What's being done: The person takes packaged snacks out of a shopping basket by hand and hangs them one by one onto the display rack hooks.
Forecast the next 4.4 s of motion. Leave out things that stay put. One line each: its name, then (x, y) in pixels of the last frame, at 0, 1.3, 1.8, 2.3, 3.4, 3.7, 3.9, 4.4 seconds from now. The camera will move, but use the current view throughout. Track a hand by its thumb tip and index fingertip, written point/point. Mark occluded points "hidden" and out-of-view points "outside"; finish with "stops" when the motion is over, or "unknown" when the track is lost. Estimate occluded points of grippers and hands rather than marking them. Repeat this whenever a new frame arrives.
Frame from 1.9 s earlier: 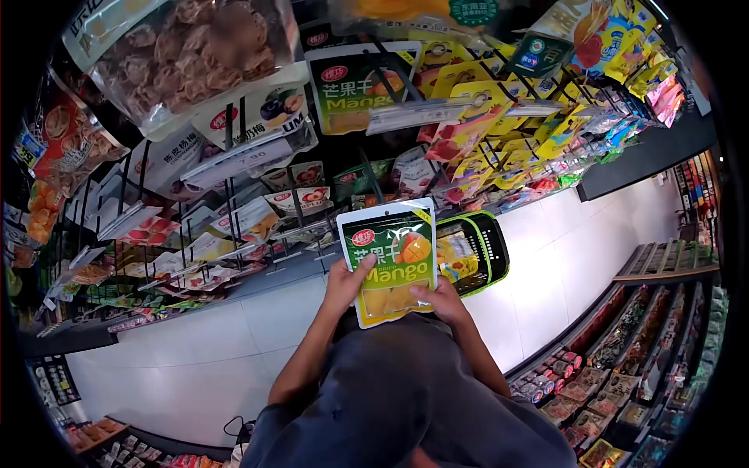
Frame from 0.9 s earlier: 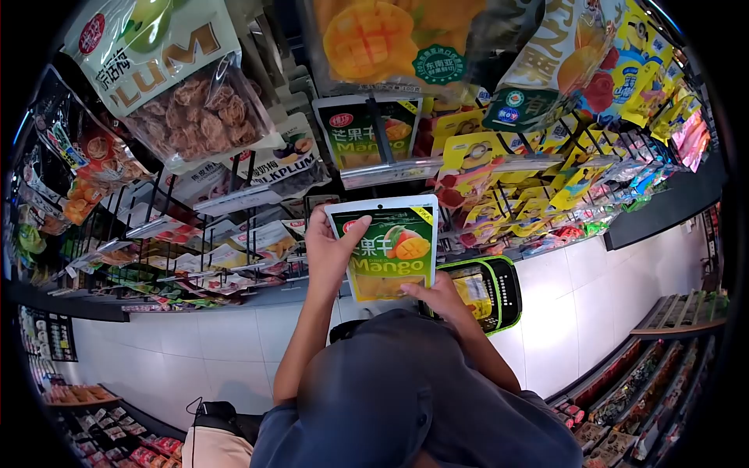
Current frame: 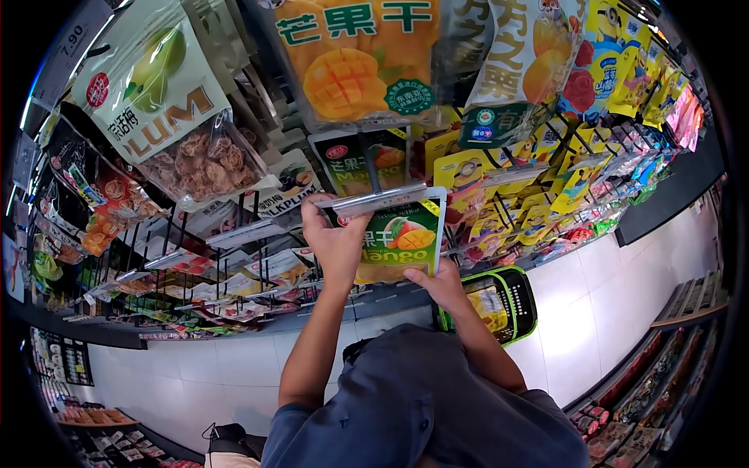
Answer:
green and yellow dried mango pouch: (394, 238) (386, 204) (379, 196) stops
black and green shopping basket: (494, 307) (494, 307) (494, 307) (497, 305) (484, 311) (463, 322) (452, 323) (426, 327)
yellow dried peach pouch: (487, 310) (487, 310) (487, 310) (487, 310) (481, 311) (459, 320) (455, 321) (423, 328)
left hand: (367, 205)/(335, 202) (354, 166)/(332, 172) (352, 225)/(322, 219) (373, 355)/(368, 351) (358, 381)/(353, 382) (316, 393)/(318, 396) (309, 397)/(310, 400) (304, 382)/(305, 382)
right hand: (408, 271)/(409, 261) (416, 263)/(431, 232) (429, 332)/(430, 325) (459, 339)/(460, 343) (459, 334)/(463, 335) (465, 336)/(473, 330) (470, 335)/(476, 330) (421, 345)/(427, 341)

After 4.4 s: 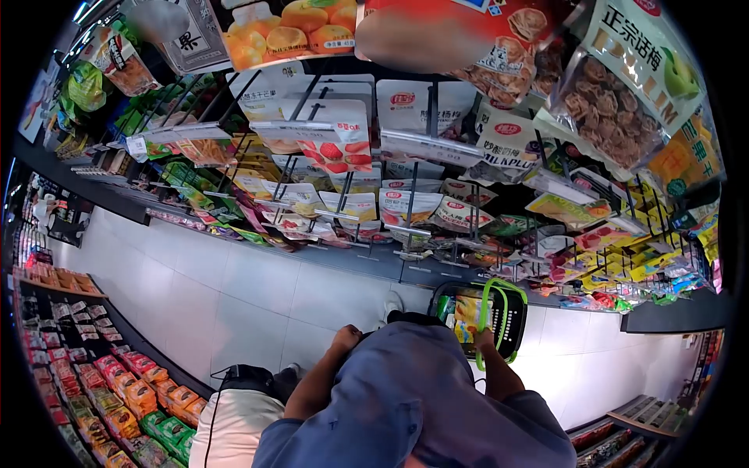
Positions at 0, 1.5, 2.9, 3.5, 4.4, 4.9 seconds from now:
black and green shopping basket: (480, 318) (432, 311) (304, 284) (231, 275) (179, 264) (159, 258)
yellow dried peach pouch: (468, 317) (434, 313) (323, 289) (264, 284) (207, 271) (182, 269)
left hand: (361, 333)/(358, 332) (264, 310)/(264, 311) (186, 289)/(189, 290) (158, 300)/(160, 301) (153, 306)/(155, 308) (152, 293)/(155, 292)
right hand: (473, 333)/(478, 332) (437, 329)/(444, 333) (288, 298)/(296, 299) (225, 278)/(234, 283) (173, 258)/(180, 262) (151, 253)/(157, 260)

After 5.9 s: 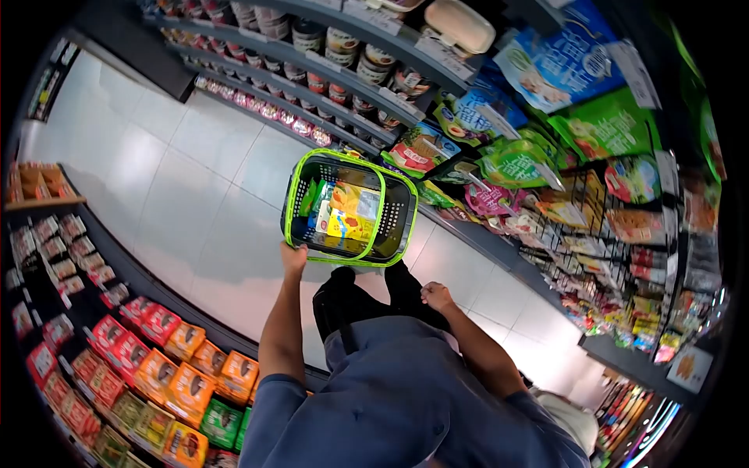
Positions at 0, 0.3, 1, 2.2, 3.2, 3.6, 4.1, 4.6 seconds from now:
black and green shopping basket: (349, 209) (341, 204) (335, 204) stops
yellow dried peach pouch: (352, 212) (344, 206) (347, 207) (345, 207) (461, 233) (462, 237) (474, 243) (510, 231)
left hand: (304, 245)/(293, 242) (295, 238)/(282, 237) (345, 216)/(342, 215) (361, 221)/(355, 227) (482, 273)/(472, 247) (478, 285)/(476, 267) (484, 296)/(481, 267) (532, 283)/(531, 261)
right hand: (423, 290)/(422, 292) (419, 286)/(422, 285) (405, 270)/(414, 249) (390, 265)/(396, 240) (508, 252)/(493, 252) (505, 287)/(491, 270) (499, 300)/(489, 281) (541, 280)/(532, 268)

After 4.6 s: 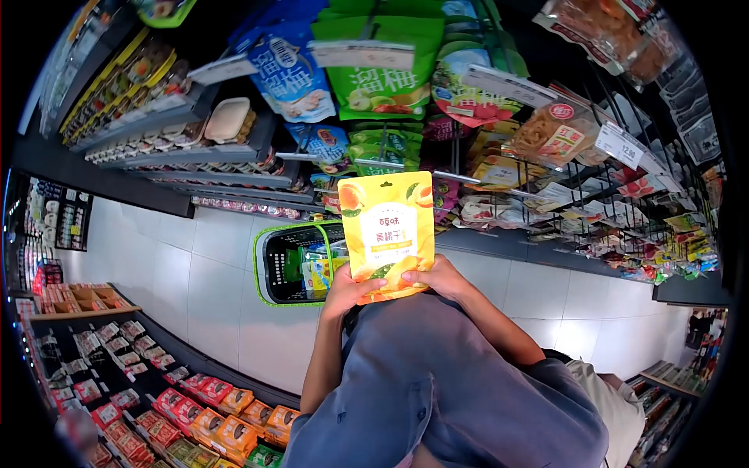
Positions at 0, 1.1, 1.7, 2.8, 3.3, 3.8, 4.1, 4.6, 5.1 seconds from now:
yellow dried peach pouch: (387, 235) (482, 223) (505, 208) (510, 184) (493, 181) stops
left hand: (384, 282)/(381, 260) (478, 208)/(474, 208) (499, 200)/(495, 197) (512, 172)/(503, 170) (466, 217)/(451, 218) (388, 308)/(385, 312) (375, 322)/(371, 325) (327, 311)/(329, 313) (290, 270)/(286, 268)
right hand: (406, 275)/(402, 265) (507, 217)/(499, 218) (531, 207)/(525, 207) (529, 186)/(523, 190) (515, 216)/(518, 215) (492, 285)/(495, 285) (470, 253)/(470, 256) (397, 284)/(399, 285) (394, 310)/(401, 313)

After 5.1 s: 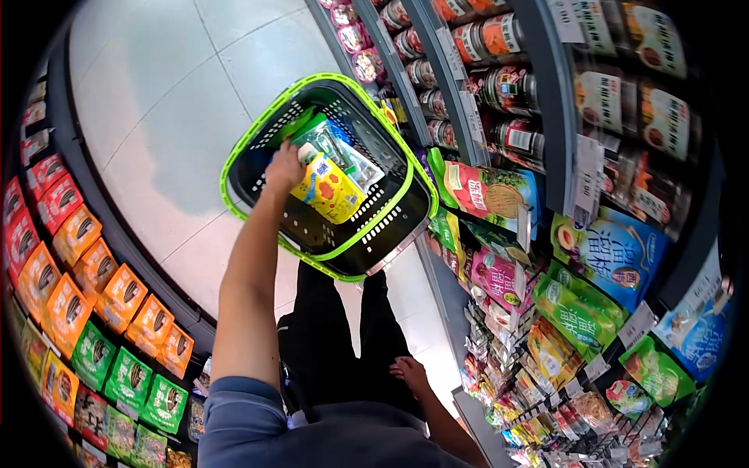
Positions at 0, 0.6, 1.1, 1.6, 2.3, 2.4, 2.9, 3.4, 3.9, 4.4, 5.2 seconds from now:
green plum snack pouch: (301, 126) (304, 123) (318, 190) (430, 397) (516, 450) (530, 453) (557, 441) (567, 430) (568, 423) (572, 415) (622, 397)
left hand: (302, 163)/(297, 149) (300, 141)/(293, 134) (310, 194)/(311, 188) (441, 444)/(451, 433) outside outside outside outside/(560, 457) outside/(560, 450) (568, 463)/(581, 443) (651, 430)/(668, 413)
right hand: (398, 360)/(395, 360) (392, 357)/(388, 356) (391, 358)/(387, 354) (396, 418)/(453, 400) (571, 461)/(568, 449) (581, 461)/(580, 450) outside/(543, 456) (549, 462)/(557, 445) (561, 454)/(572, 436) (569, 440)/(574, 427) (613, 429)/(613, 419)

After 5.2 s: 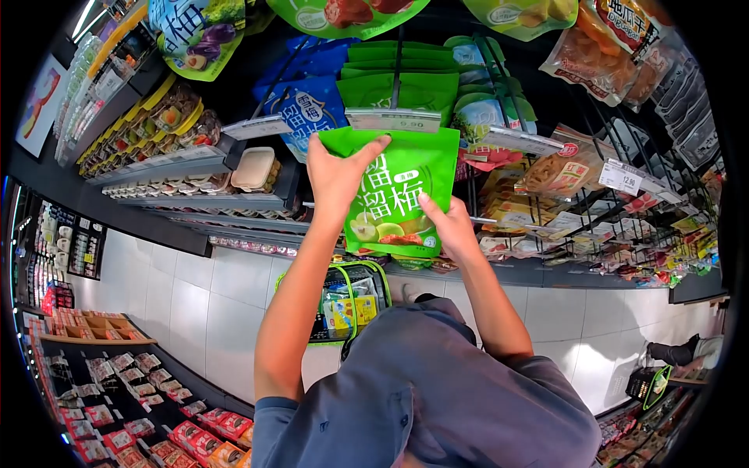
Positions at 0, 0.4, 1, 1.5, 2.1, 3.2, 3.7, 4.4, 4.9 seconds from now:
green plum snack pouch: (392, 192) (401, 183) (403, 178) (404, 166) (404, 143) (394, 140) stops
small yellow cartoon candy pouch: (350, 311) (350, 311) (350, 311) (350, 311) (350, 311) (350, 311) (353, 309) (340, 308) (367, 322)
left hand: (382, 141)/(345, 137) (391, 135)/(355, 128) (383, 134)/(345, 131) (377, 123)/(351, 111) (384, 107)/(352, 100) (323, 339)/(325, 342) (337, 315)/(332, 317) (335, 314)/(335, 316) (369, 336)/(368, 342)
right hand: (422, 197)/(414, 199) (425, 187)/(418, 189) (427, 183)/(422, 184) (431, 173)/(424, 172) (444, 169)/(448, 152) (416, 324)/(420, 324) (424, 348)/(428, 347) (427, 350)/(429, 349) (421, 348)/(417, 330)

